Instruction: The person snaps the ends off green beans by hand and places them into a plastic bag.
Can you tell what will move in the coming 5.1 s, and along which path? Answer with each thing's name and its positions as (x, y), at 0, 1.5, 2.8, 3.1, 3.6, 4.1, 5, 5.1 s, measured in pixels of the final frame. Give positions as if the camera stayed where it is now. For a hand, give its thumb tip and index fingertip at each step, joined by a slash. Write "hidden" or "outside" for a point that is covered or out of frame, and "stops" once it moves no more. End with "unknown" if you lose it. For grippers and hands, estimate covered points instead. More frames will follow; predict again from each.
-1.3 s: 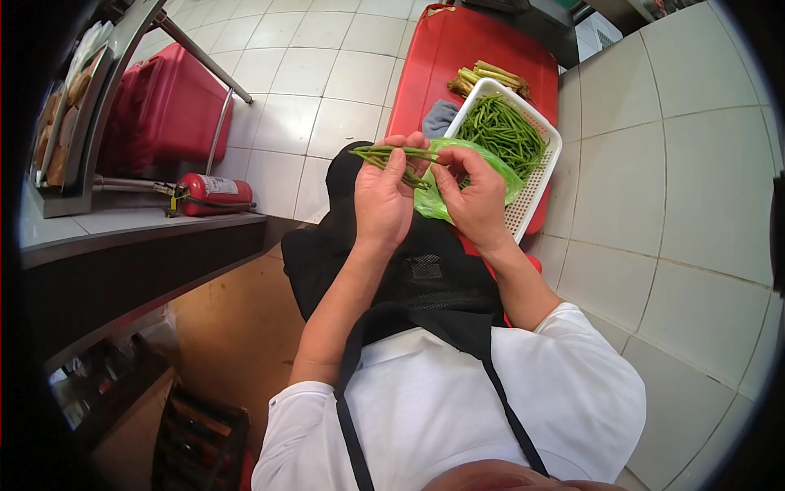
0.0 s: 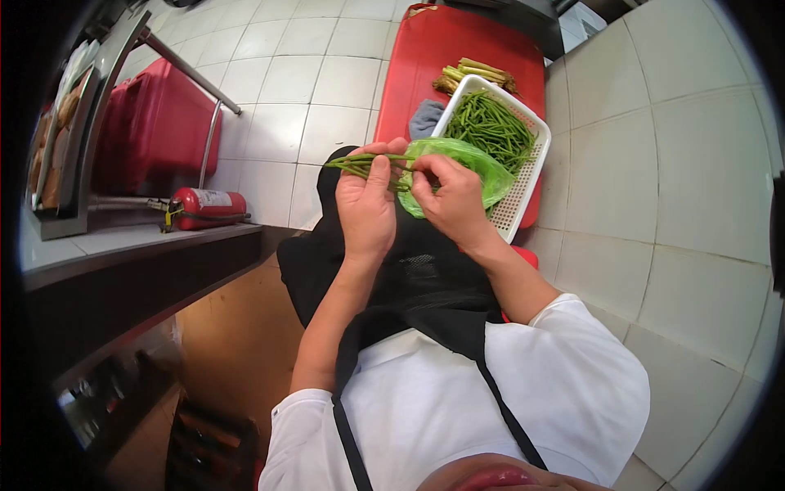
small bunch of green beans: (370, 164) (372, 168) (354, 173) (363, 172) (369, 174) (364, 172) stops
left hand: (379, 158)/(383, 146) (372, 156)/(377, 143) (352, 164)/(357, 149) (364, 161)/(370, 146) (373, 165)/(378, 150) (369, 165)/(373, 151) stops
right hand: (417, 174)/(417, 164) (451, 181)/(455, 177) (446, 179)/(448, 169) (411, 197)/(413, 183) (414, 176)/(413, 173) (397, 193)/(397, 186) (402, 193)/(400, 191) (403, 194)/(403, 191)

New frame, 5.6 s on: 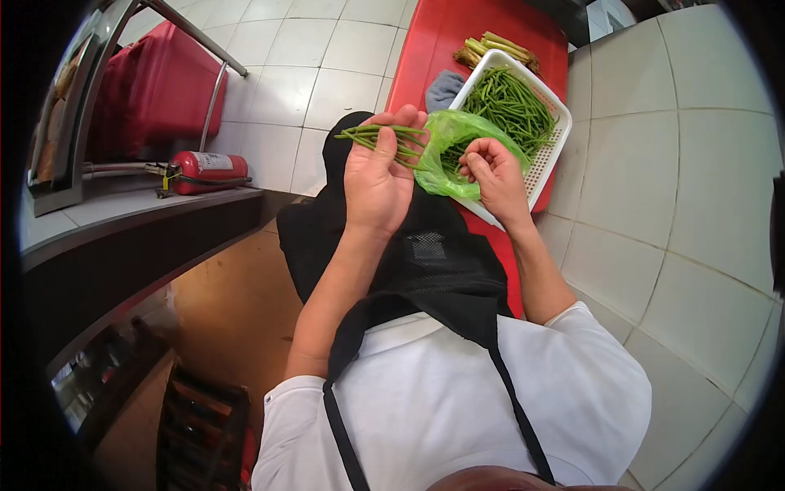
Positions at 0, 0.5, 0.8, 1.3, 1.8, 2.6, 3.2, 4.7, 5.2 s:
small bunch of green beans: (383, 140) (393, 141) (396, 142) (423, 162) (432, 196) (430, 197) (423, 194) (419, 202) (420, 203)
left hand: (384, 129)/(392, 115) (399, 129)/(403, 115) (392, 131)/(401, 117) (430, 156)/(442, 146) (437, 194)/(451, 181) (427, 188)/(442, 171) (425, 189)/(436, 181) (421, 205)/(425, 209) (423, 205)/(429, 209)
right hand: (467, 156)/(464, 152) (449, 178)/(448, 161) (440, 165)/(436, 160) (472, 155)/(474, 141) (433, 169)/(423, 160) (446, 160)/(434, 150) (453, 171)/(442, 153) (464, 200)/(449, 187) (457, 180)/(453, 173)

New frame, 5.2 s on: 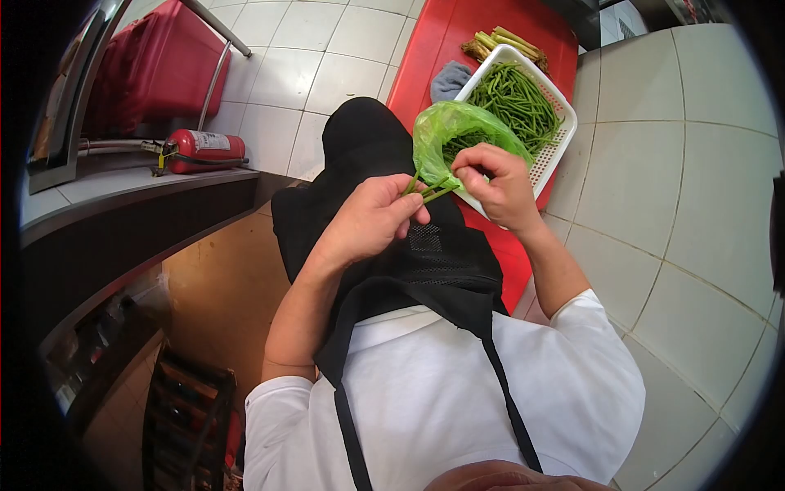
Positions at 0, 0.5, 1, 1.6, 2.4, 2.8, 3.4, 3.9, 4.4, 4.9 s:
small bunch of green beans: (421, 193) (402, 173) (402, 168) (404, 178) (404, 173) (397, 180) (396, 177) (416, 177) (416, 187) (406, 180)
left hand: (424, 195)/(430, 200) (405, 175)/(413, 176) (402, 172)/(409, 170) (403, 182)/(412, 180) (407, 178)/(417, 174) (406, 184)/(414, 188) (398, 183)/(407, 189) (415, 183)/(418, 196) (409, 194)/(408, 207) (403, 189)/(415, 184)
right hand: (460, 172)/(456, 165) (483, 163)/(479, 157) (474, 152)/(470, 135) (439, 163)/(435, 156) (462, 161)/(461, 150) (406, 172)/(407, 158) (416, 162)/(417, 155) (426, 162)/(423, 160) (432, 183)/(425, 173) (473, 137)/(471, 134)

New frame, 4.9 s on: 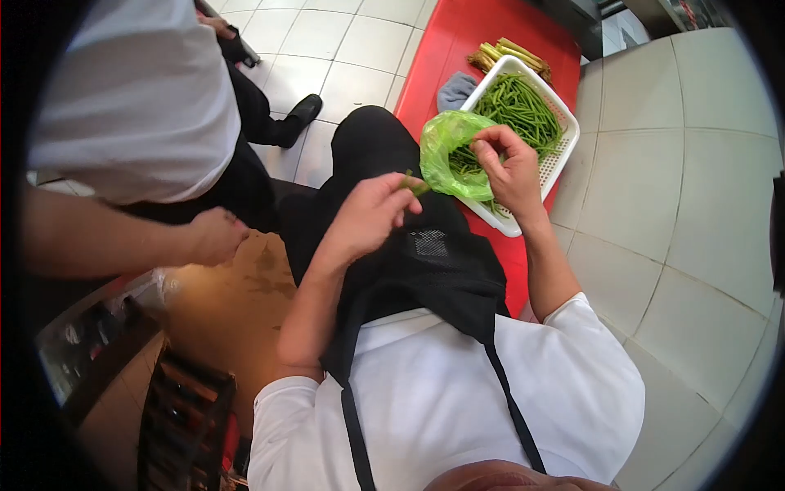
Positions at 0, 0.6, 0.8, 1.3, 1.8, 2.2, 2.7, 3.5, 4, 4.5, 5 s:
small bunch of green beans: (413, 185) (405, 170) (404, 170) (411, 165) (404, 167) (394, 163) (436, 159) hidden hidden hidden hidden
left hand: (410, 193)/(422, 189) (414, 177)/(420, 155) (415, 176)/(420, 155) (414, 174)/(418, 152) (399, 155)/(417, 141) (399, 161)/(408, 150) (438, 163)/(447, 156) (413, 151)/(427, 156) (410, 151)/(423, 151) (421, 156)/(416, 148) (449, 164)/(437, 138)
right hand: (478, 145)/(476, 142) (452, 160)/(450, 144) (427, 170)/(422, 157) (450, 141)/(444, 143) (471, 164)/(475, 144) (430, 167)/(434, 152) (448, 183)/(465, 157) (503, 164)/(500, 156) (480, 153)/(482, 153) (464, 169)/(465, 161) (484, 148)/(484, 140)

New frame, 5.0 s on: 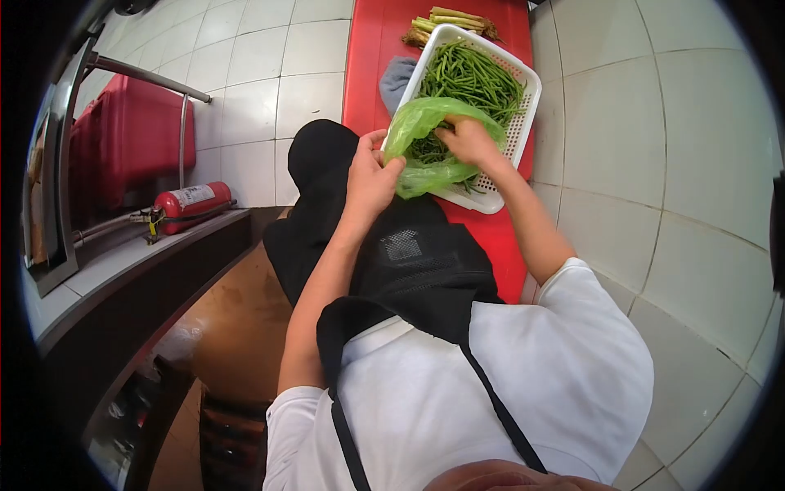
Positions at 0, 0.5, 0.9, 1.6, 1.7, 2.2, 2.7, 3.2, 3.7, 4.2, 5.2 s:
green plastic bag: (439, 146) (440, 145) (435, 146) (422, 142) stops
small bunch of green beans: hidden (438, 142) (437, 146) (446, 141) (442, 142) (422, 157) (422, 157) (426, 155) (427, 150) (423, 153) (396, 181)
left hand: (400, 161)/(382, 137) (407, 158)/(395, 138) (397, 155)/(386, 136) (426, 150)/(419, 128) (429, 142)/(432, 131) (414, 142)/(429, 136) (428, 160)/(437, 156) (431, 162)/(433, 149) (427, 157)/(430, 147) (421, 156)/(427, 151) (404, 189)/(398, 152)
right hand: (437, 131)/(436, 121) (435, 138)/(426, 132) (434, 148)/(422, 138) (441, 148)/(432, 135) (437, 147)/(431, 138) (431, 158)/(424, 135) (423, 150)/(423, 146) (435, 152)/(433, 150) (431, 148)/(433, 145) (429, 145)/(428, 121) (407, 180)/(396, 172)

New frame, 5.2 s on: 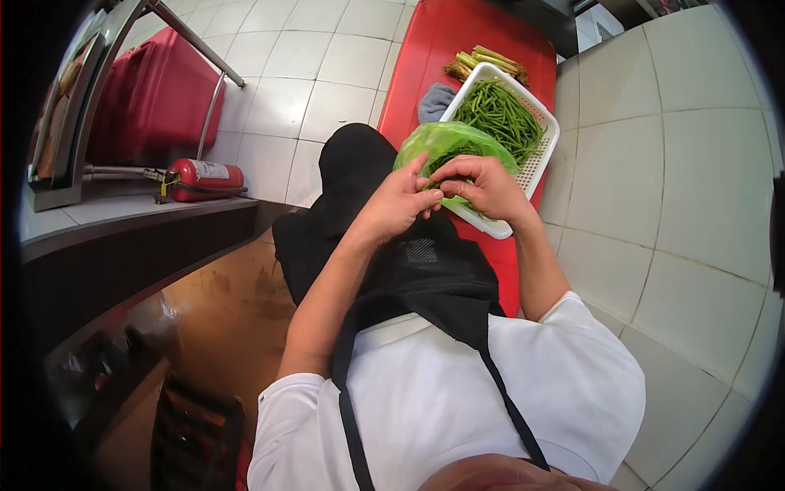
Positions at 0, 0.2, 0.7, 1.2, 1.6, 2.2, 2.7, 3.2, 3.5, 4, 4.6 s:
small bunch of green beans: (433, 185) (437, 187) (430, 178) (428, 180) (431, 180) (428, 190) (426, 186) (423, 179) (424, 182) (421, 175) (422, 174)
left hand: (440, 193)/(436, 163) (437, 180)/(449, 181) (425, 178)/(424, 185) (424, 184)/(416, 188) (424, 186)/(418, 186) (425, 199)/(418, 198) (418, 188)/(415, 189) (412, 179)/(414, 189) stops
right hand: (444, 185)/(436, 176) (446, 180)/(441, 173) (442, 177)/(439, 167) (443, 181)/(440, 174) (442, 166)/(439, 168) (440, 187)/(432, 177) (462, 155)/(459, 148) (452, 175)/(445, 160) (447, 169)/(441, 161) (440, 174)/(439, 163) (459, 154)/(458, 150)

